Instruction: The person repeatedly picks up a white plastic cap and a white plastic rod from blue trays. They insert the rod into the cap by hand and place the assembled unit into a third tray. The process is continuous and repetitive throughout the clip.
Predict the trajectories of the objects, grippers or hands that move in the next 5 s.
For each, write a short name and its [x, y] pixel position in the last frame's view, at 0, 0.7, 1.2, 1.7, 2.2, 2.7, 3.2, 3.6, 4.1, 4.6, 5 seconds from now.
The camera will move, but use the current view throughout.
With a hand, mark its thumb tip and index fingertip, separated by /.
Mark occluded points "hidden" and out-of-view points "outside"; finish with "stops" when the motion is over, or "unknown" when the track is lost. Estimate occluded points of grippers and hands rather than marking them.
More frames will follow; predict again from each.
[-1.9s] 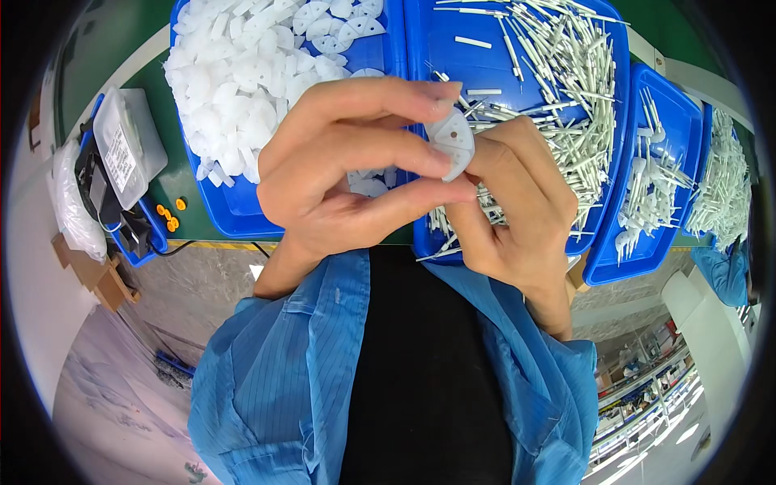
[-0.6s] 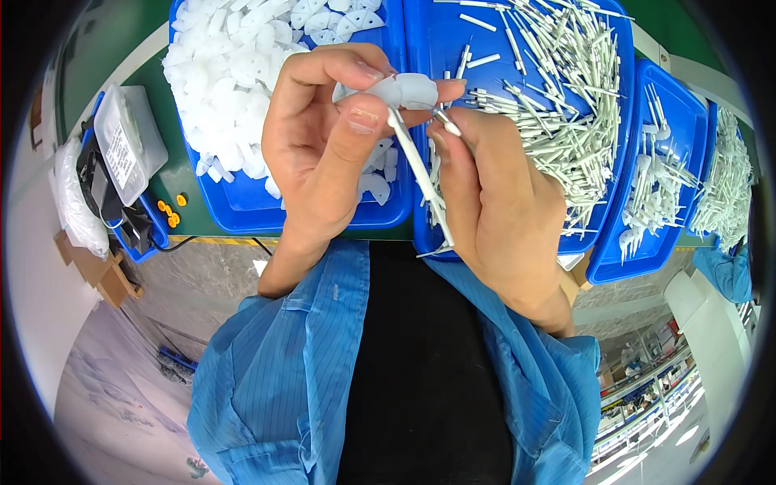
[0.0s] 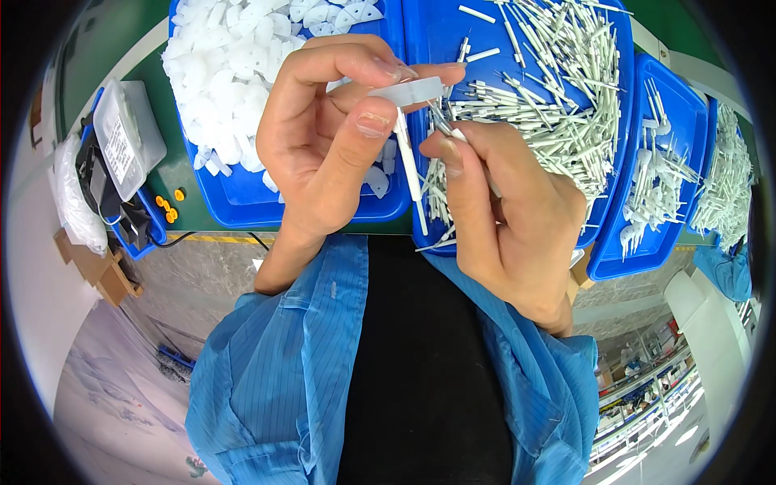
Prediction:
white semicircular plastic cap: [407, 92] [454, 96] [464, 116] [469, 144] [470, 170] [450, 125] [435, 95] [424, 61] [468, 87] [480, 126] [463, 147]
white metal-tipped rod: [407, 158] [451, 168] [450, 192] [448, 218] [440, 193] [433, 172] [427, 154] [416, 133] [450, 162] [452, 194] [454, 221]
white metal-tipped rod: [462, 139] [480, 146] [483, 138] [485, 163] [472, 158] [461, 154] [450, 151] [436, 127] [469, 157] [478, 159] [465, 211]
white metal-tipped rod: [462, 53] [462, 53] [462, 53] [462, 53] [462, 53] [462, 53] [455, 49] [504, 168] [523, 154] [512, 144] [502, 175]
left hand: [376, 112]/[382, 67] [431, 154]/[408, 89] [447, 162]/[427, 97] [463, 194]/[429, 125] [469, 215]/[486, 149] [436, 158]/[420, 132] [419, 124]/[410, 81] [394, 81]/[388, 47] [435, 106]/[435, 66] [466, 152]/[467, 106] [441, 182]/[433, 129]
right hand: [452, 156]/[450, 142] [472, 160]/[465, 140] [473, 155]/[471, 139] [447, 171]/[471, 151] [452, 186]/[470, 166] [442, 167]/[454, 151] [462, 57]/[478, 58] [517, 143]/[498, 114] [485, 158]/[495, 145] [492, 151]/[495, 143] [462, 183]/[471, 166]

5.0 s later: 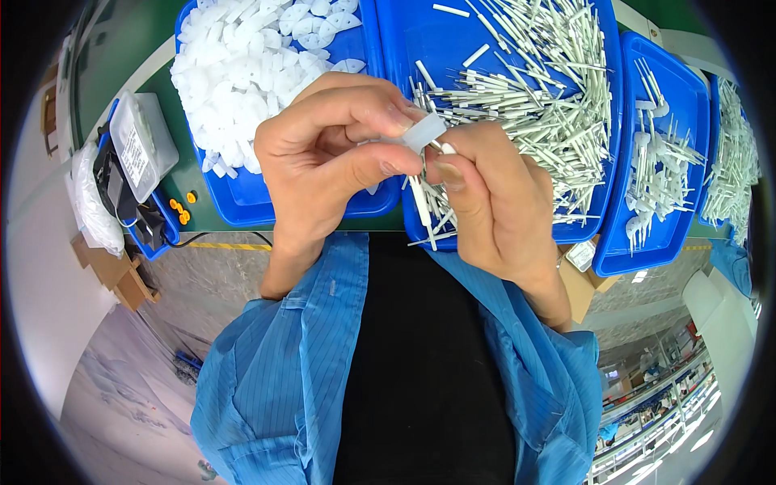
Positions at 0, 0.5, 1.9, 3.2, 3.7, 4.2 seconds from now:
white semicircular plastic cap: [423, 132] [424, 175] hidden hidden hidden hidden
white metal-tipped rod: [446, 148] [448, 186] hidden hidden hidden hidden
white semicircular plastic cap: hidden hidden [341, 54] [419, 73] [434, 106] [443, 141]
white metal-tipped rod: hidden hidden hidden [460, 134] [451, 125] [458, 161]
left hand: [406, 168]/[392, 117] [417, 220]/[393, 155] [348, 67]/[343, 56] [401, 103]/[383, 60] [416, 124]/[405, 86] [413, 147]/[397, 111]
right hand: [426, 167]/[435, 150] [413, 184]/[427, 156] [606, 116]/[603, 89] [428, 138]/[446, 134] [446, 142]/[438, 147] [430, 166]/[435, 149]

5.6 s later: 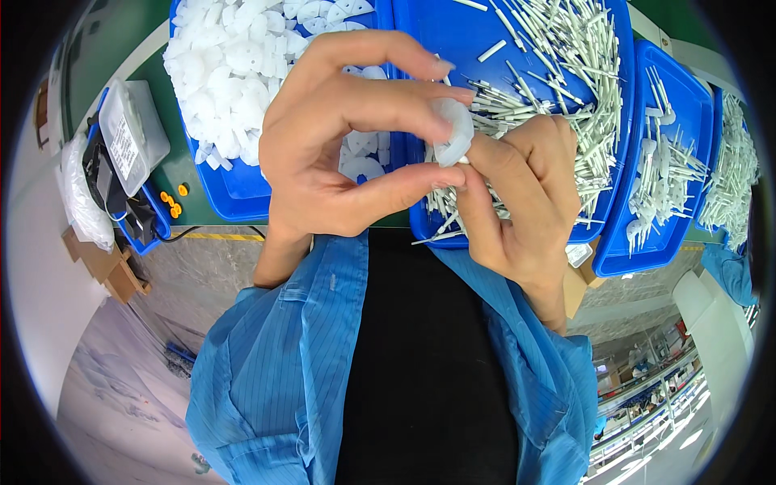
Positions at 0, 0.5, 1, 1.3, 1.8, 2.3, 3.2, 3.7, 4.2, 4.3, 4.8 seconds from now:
white semicircular plastic cap: [452, 131] [459, 140] [409, 62] [415, 60] [444, 87] [445, 106] [474, 122] [435, 75] [438, 70] [430, 72] [438, 84]
white metal-tipped rod: [463, 160] [440, 142] [413, 122] [412, 122] [433, 147] [430, 173] [425, 150] [423, 139] [412, 140] [402, 143] [430, 156]
white metal-tipped rod: hidden hidden [515, 80] [463, 110] [480, 132] [465, 123] [453, 129] [448, 132] [435, 135] [431, 137] [452, 148]
white metal-tipped rod: hidden hidden hidden hidden hidden hidden hidden [509, 93] [481, 103] [474, 107] [470, 110]
left hand: [452, 174]/[444, 117] [451, 164]/[444, 144] [389, 78]/[387, 37] [385, 77]/[393, 42] [417, 106]/[419, 61] [443, 166]/[409, 92] [451, 153]/[443, 127] [411, 95]/[408, 56] [407, 80]/[414, 50] [408, 81]/[414, 53] [424, 107]/[419, 64]
right hand: [473, 172]/[464, 141] [496, 115]/[499, 112] [514, 92]/[521, 82] [461, 125]/[456, 116] [457, 133]/[464, 130] [441, 142]/[445, 134] [470, 130]/[461, 130] [504, 86]/[512, 80] [466, 118]/[469, 114] [465, 119]/[468, 120] [462, 126]/[464, 125]

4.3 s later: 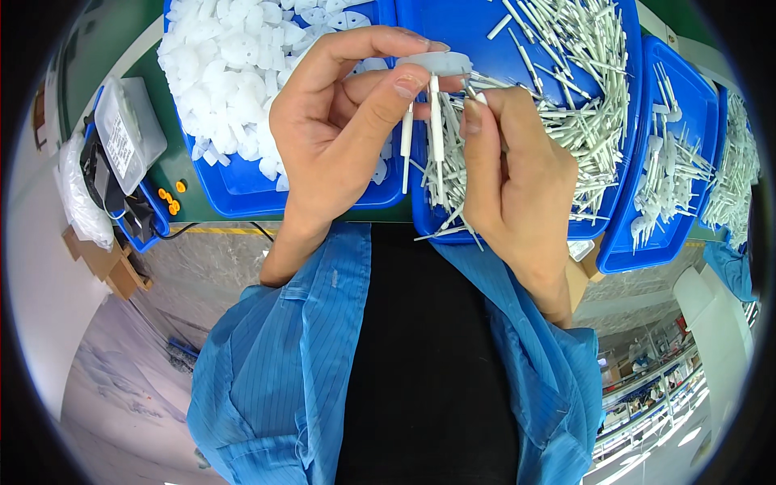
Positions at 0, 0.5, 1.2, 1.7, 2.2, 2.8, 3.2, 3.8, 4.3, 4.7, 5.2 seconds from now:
white semicircular plastic cap: [435, 63] [443, 75] [448, 94] [459, 128] [479, 141] hidden hidden hidden hidden hidden hidden
white metal-tipped rod: [406, 137] [436, 151] [434, 175] [432, 193] hidden hidden hidden hidden hidden hidden hidden
white metal-tipped rod: [436, 131] [459, 143] [465, 161] [442, 197] hidden hidden hidden hidden hidden hidden hidden
white metal-tipped rod: [480, 99] [477, 103] [475, 108] [474, 141] hidden hidden hidden hidden hidden hidden hidden
white semicircular plastic cap: hidden hidden hidden hidden hidden hidden [350, 55] [386, 64] [440, 67] [457, 72] [478, 97]
white metal-tipped rod: hidden hidden hidden hidden hidden hidden hidden [544, 102] [481, 131] [487, 121] [499, 122]
left hand: [412, 72]/[418, 43] [429, 99]/[423, 54] [443, 132]/[425, 78] [447, 185]/[426, 110] [458, 166]/[453, 136] [365, 55]/[370, 7] [354, 66]/[365, 38] [396, 81]/[388, 30] [423, 88]/[421, 36] [433, 98]/[428, 58] [453, 121]/[439, 75]
right hand: [471, 112]/[474, 113] [468, 119]/[470, 118] [474, 120]/[461, 129] [439, 150]/[463, 139] [468, 136]/[465, 123] [711, 194]/[703, 177] [551, 107]/[551, 97] [547, 100]/[549, 87] [497, 137]/[478, 112] [479, 134]/[483, 123] [494, 135]/[487, 148]

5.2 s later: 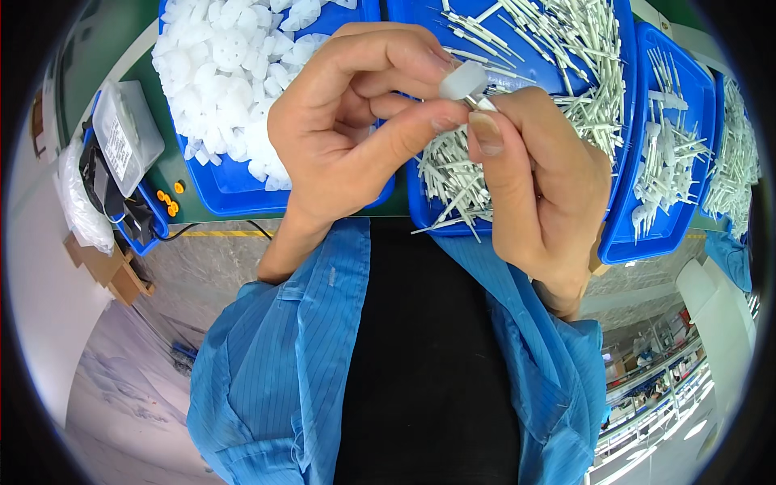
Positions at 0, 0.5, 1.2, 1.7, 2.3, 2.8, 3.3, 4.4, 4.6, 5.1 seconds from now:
white semicircular plastic cap: [463, 81] [461, 127] [442, 102] [446, 97] [404, 56] [402, 53] [407, 59] [470, 119] [451, 123] [461, 129]
white metal-tipped rod: [486, 105] [477, 146] hidden hidden [415, 120] [416, 126] [410, 128] hidden hidden hidden
white metal-tipped rod: hidden hidden hidden hidden [490, 75] [456, 86] [455, 88] [478, 146] [472, 140] [458, 123]
left hand: [440, 107]/[422, 62] [435, 130]/[417, 97] [458, 141]/[420, 72] [445, 129]/[428, 125] [369, 60]/[376, 32] [351, 49]/[365, 23] [378, 81]/[379, 42] [444, 182]/[409, 78] [446, 169]/[432, 79] [444, 176]/[424, 136]
right hand: [481, 119]/[475, 133] [453, 160]/[459, 145] [458, 149]/[452, 108] [465, 93]/[451, 103] [498, 75]/[502, 67] [446, 102]/[446, 90] [457, 101]/[451, 111] [429, 135]/[451, 114] [435, 144]/[450, 110] [482, 125]/[468, 151]

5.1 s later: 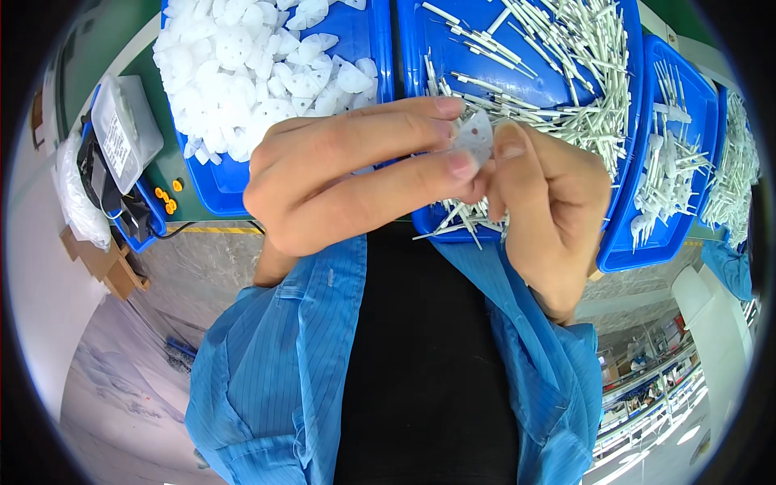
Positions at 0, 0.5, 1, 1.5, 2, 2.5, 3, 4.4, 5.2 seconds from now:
white semicircular plastic cap: [473, 139] [412, 51] [434, 60] [445, 68] [432, 66] [439, 68] [448, 95] [437, 163] hidden
white metal-tipped rod: hidden [413, 130] [410, 150] [427, 144] [390, 143] [417, 140] hidden hidden hidden
white metal-tipped rod: [471, 134] [456, 117] [447, 139] [456, 141] [409, 145] [441, 138] [460, 165] hidden hidden
white metal-tipped rod: hidden [500, 78] [476, 109] [480, 104] [471, 131] [493, 141] [476, 111] hidden hidden
left hand: [453, 186]/[437, 147] [371, 63]/[366, 36] [386, 80]/[382, 35] [396, 99]/[385, 62] [369, 70]/[370, 38] [362, 97]/[359, 55] [439, 131]/[417, 81] [435, 205]/[440, 183] [349, 72]/[345, 38]
right hand: [494, 136]/[477, 161] [501, 79]/[509, 66] [474, 123]/[460, 111] [480, 122]/[469, 135] [465, 151]/[462, 139] [471, 126]/[465, 134] [473, 125]/[460, 119] [471, 156]/[455, 144] [522, 110]/[520, 88]

